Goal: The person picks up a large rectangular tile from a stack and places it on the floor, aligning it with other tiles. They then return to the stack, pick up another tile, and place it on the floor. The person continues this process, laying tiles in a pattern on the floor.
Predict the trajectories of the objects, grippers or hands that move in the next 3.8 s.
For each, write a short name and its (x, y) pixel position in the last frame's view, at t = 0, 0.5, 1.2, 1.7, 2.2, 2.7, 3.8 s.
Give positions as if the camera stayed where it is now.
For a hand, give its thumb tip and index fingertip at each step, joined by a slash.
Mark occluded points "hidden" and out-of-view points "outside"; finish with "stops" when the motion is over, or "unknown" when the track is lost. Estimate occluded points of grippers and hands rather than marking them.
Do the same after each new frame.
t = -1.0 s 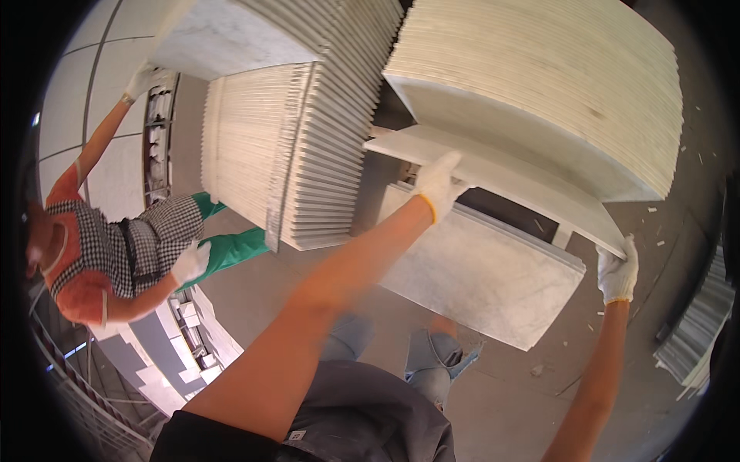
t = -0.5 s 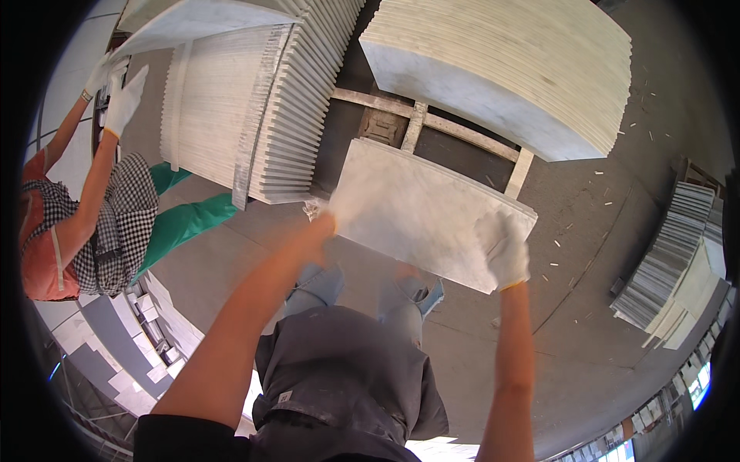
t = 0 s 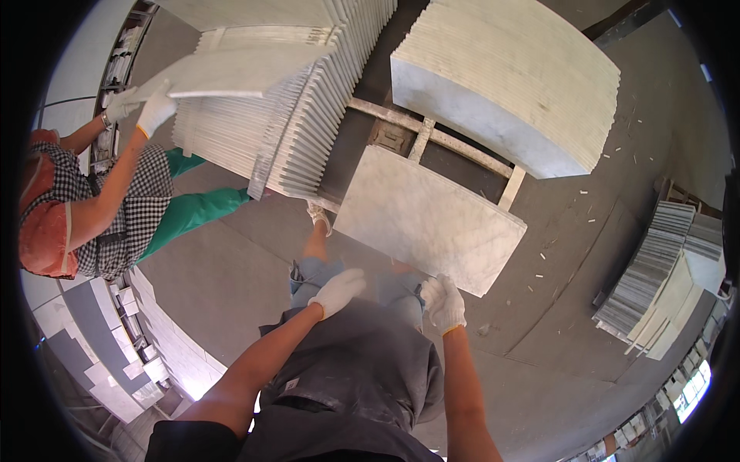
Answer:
white marble tile: (234, 72) (234, 72) (255, 187) (283, 207) (433, 218) (467, 169) (480, 130)
left hand: (360, 284)/(360, 276) (294, 266)/(302, 264) (144, 147)/(145, 151) (175, 160)/(190, 149) (342, 167)/(350, 158) (410, 132)/(412, 127) (468, 104)/(465, 103)
right hand: (447, 280)/(436, 277) (457, 284)/(446, 286) (355, 244)/(357, 232) (412, 293)/(404, 283) (540, 294)/(527, 290) (558, 221)/(551, 227) (595, 183)/(576, 170)

